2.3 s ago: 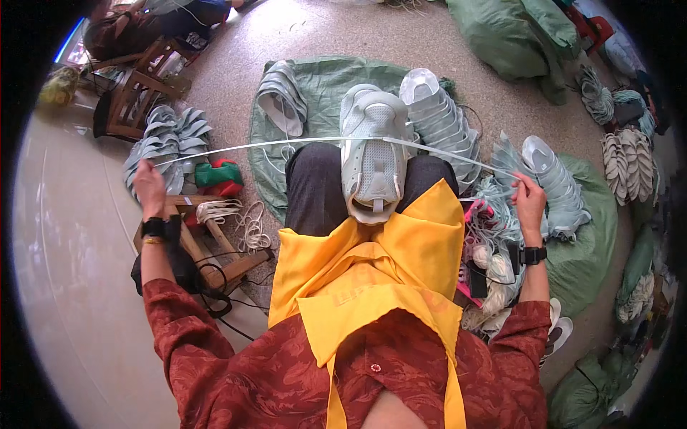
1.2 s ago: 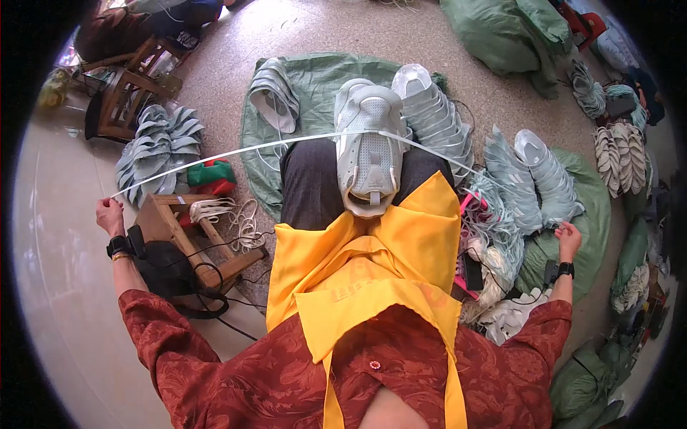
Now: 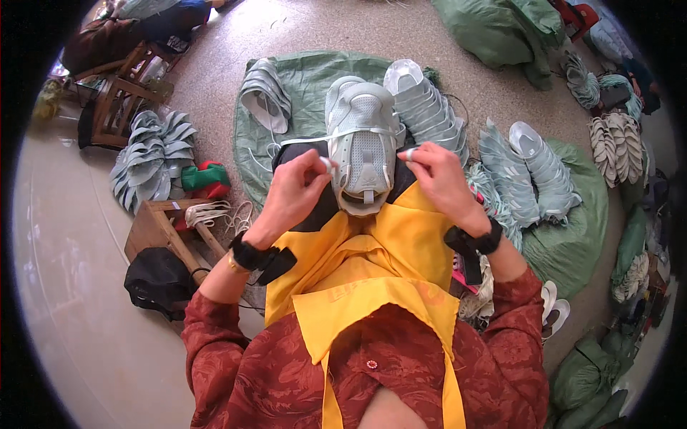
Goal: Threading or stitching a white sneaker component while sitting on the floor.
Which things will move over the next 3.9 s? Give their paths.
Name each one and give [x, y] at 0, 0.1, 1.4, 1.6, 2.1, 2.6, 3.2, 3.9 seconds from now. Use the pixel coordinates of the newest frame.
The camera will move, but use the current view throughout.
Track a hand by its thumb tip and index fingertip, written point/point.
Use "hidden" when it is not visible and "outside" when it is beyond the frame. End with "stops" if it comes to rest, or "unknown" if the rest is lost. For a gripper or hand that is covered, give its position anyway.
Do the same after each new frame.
left hand: [326, 172]/[320, 175] [324, 159]/[319, 161] [340, 134]/[335, 134] [341, 126]/[336, 126] [344, 124]/[338, 127] [348, 129]/[340, 128] [347, 130]/[337, 131] [365, 137]/[355, 130]
right hand: [412, 160]/[404, 152] [405, 151]/[399, 145] [382, 129]/[385, 121] [382, 130]/[384, 123] [382, 130]/[384, 123] [383, 130]/[386, 124] [386, 128]/[390, 131] [384, 146]/[386, 129]

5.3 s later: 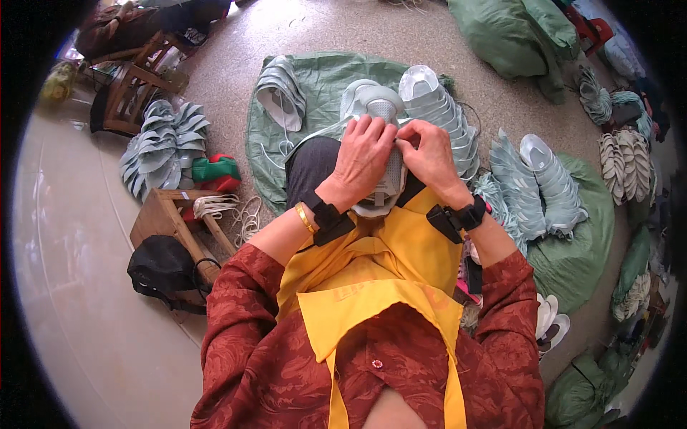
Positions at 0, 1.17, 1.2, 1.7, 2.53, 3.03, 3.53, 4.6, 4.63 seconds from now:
pale flat shoelace: [391, 133] [371, 136] [370, 136] [371, 138] [372, 138] [371, 137] [396, 169] [420, 157] [419, 157]
left hand: [389, 142]/[389, 134] [363, 146]/[359, 126] [362, 145]/[359, 127] [364, 143]/[362, 128] [363, 137]/[356, 128] [362, 138]/[362, 129] [359, 141]/[359, 130] [409, 164]/[406, 167] [411, 164]/[407, 167]
right hand: [401, 139]/[401, 135] [378, 147]/[378, 142] [376, 143]/[376, 138] [376, 142]/[374, 134] [373, 137]/[376, 135] [373, 136]/[378, 135] [398, 227]/[408, 230] [435, 150]/[425, 142] [435, 147]/[424, 139]

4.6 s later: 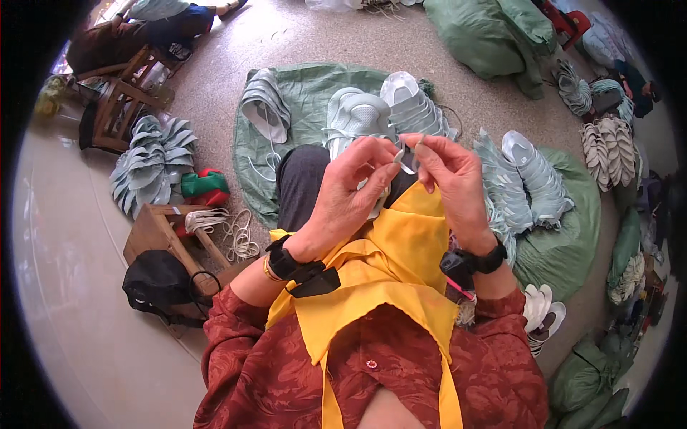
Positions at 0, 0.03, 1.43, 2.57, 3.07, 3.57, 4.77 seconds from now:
pale mesh sneaker upper: [361, 148] [361, 148] [364, 160] stops
pale flat shoelace: [404, 159] [403, 158] [391, 138] hidden [474, 114] [464, 145] [365, 147]
left hand: [394, 166]/[391, 169] [396, 165]/[393, 169] [374, 151]/[369, 124] [322, 124]/[319, 123] [363, 147]/[360, 137] [312, 141]/[294, 149] [346, 138]/[337, 136]
right hand: [417, 151]/[408, 145] [417, 149]/[407, 142] [426, 91]/[417, 91] unknown

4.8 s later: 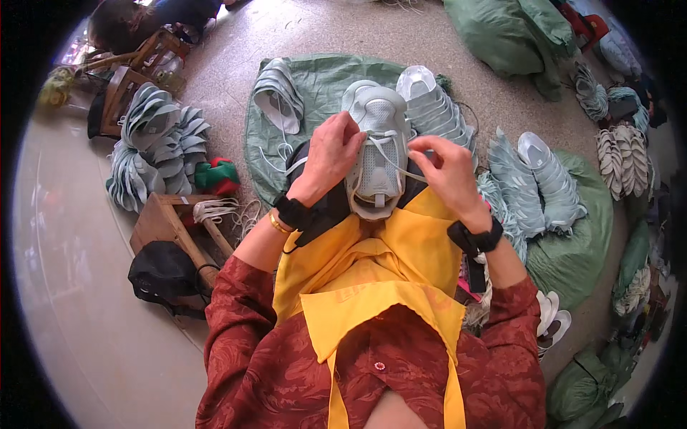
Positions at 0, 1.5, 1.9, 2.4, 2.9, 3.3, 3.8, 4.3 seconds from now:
left hand: [361, 132]/[352, 130] [365, 134]/[361, 127] [365, 136]/[363, 133] [363, 134]/[360, 128] [362, 141]/[359, 131] [364, 145]/[353, 142] [358, 147]/[347, 144] [364, 156]/[351, 149]
right hand: [413, 154]/[415, 147] [391, 141]/[393, 130] [389, 149]/[395, 140] [402, 150]/[404, 148] [407, 147]/[407, 141] [399, 137]/[405, 134] [405, 156]/[410, 153] [410, 157]/[409, 154]

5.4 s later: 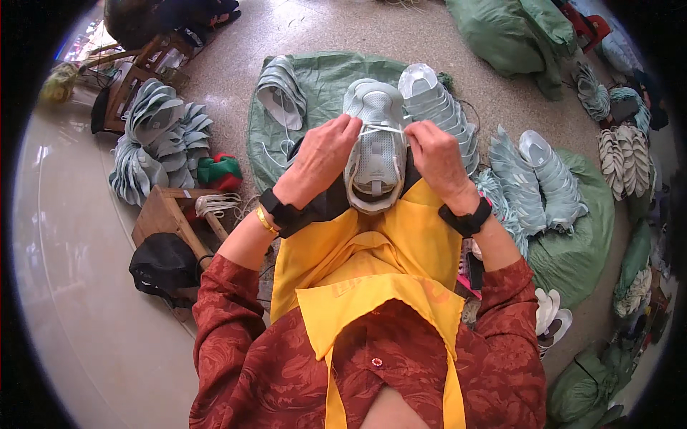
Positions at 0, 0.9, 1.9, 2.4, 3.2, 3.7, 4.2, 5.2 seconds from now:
pale flat shoelace: [379, 128] [369, 129] [362, 132] [379, 131] stops
left hand: [355, 136]/[352, 131] [221, 152]/[216, 151] [138, 170]/[137, 169] [224, 165]/[224, 168] [343, 157]/[335, 157] [343, 153]/[337, 154] [347, 133]/[338, 135] [352, 126]/[343, 126]
right hand: [410, 137]/[409, 134] [533, 190]/[534, 187] [556, 210]/[555, 211] [518, 183]/[514, 182] [405, 128]/[400, 120] [405, 130]/[404, 125] stops

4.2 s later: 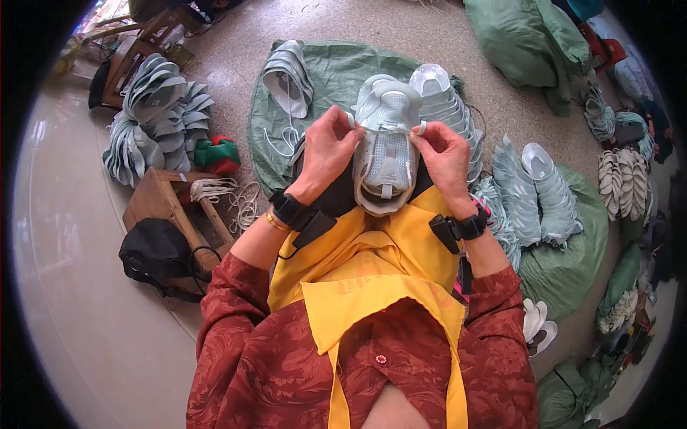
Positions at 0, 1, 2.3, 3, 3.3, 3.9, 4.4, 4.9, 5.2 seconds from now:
pale flat shoelace: [386, 129] [389, 129] [395, 131] [398, 130] [398, 128] [385, 133] [380, 130] [420, 135] [413, 131]
left hand: [358, 130]/[348, 130] [364, 123]/[354, 121] [375, 139]/[368, 128] [370, 139]/[373, 128] [371, 138]/[372, 129] [374, 140]/[369, 128] [368, 135]/[369, 128] [367, 137]/[368, 128] [400, 146]/[396, 134]
right hand: [414, 134]/[415, 132] [414, 134]/[415, 130] [419, 145]/[419, 136] [423, 151]/[419, 139] [413, 146]/[412, 139] [386, 141]/[386, 133] [377, 134]/[379, 131] [453, 135]/[454, 147] [432, 125]/[429, 137]

